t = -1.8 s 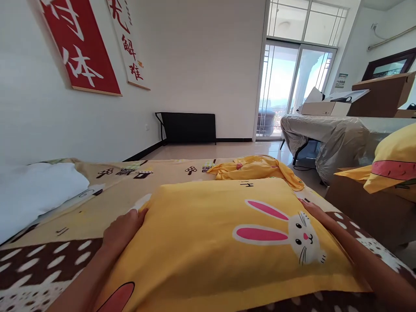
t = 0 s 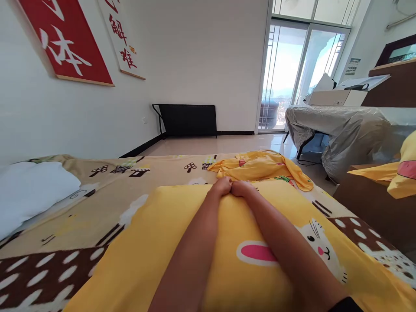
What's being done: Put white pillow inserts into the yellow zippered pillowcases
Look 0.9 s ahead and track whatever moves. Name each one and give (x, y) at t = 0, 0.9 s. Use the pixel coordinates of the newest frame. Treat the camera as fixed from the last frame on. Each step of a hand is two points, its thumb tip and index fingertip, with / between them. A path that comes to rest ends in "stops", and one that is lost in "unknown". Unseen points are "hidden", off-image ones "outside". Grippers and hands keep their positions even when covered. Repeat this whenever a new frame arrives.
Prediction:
left hand: (236, 186)/(233, 184) (185, 191)/(183, 201)

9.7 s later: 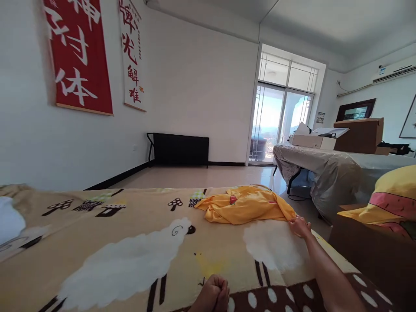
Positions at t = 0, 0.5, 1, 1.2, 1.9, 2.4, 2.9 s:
empty yellow zippered pillowcase: (247, 206) (242, 207) (205, 244) (207, 249) (211, 253) (203, 266) (205, 275)
left hand: (222, 299)/(219, 301) (232, 286)/(230, 291) (207, 263)/(208, 257) (203, 278)/(214, 261) (203, 258)/(197, 282) (170, 244)/(170, 248) (174, 253)/(175, 244)
right hand: (284, 213)/(284, 210) (272, 189)/(270, 193) outside (222, 264)/(220, 278) (228, 272)/(233, 275) outside (236, 270)/(238, 252)

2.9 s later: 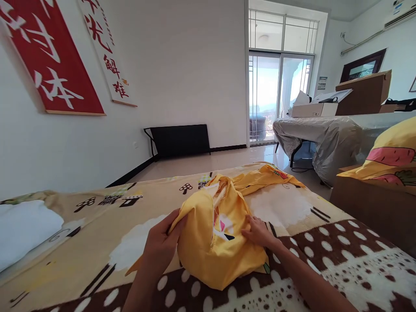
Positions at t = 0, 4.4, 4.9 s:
empty yellow zippered pillowcase: (218, 234) (201, 230) (184, 244)
right hand: (244, 230)/(244, 217) (411, 177)/outside outside

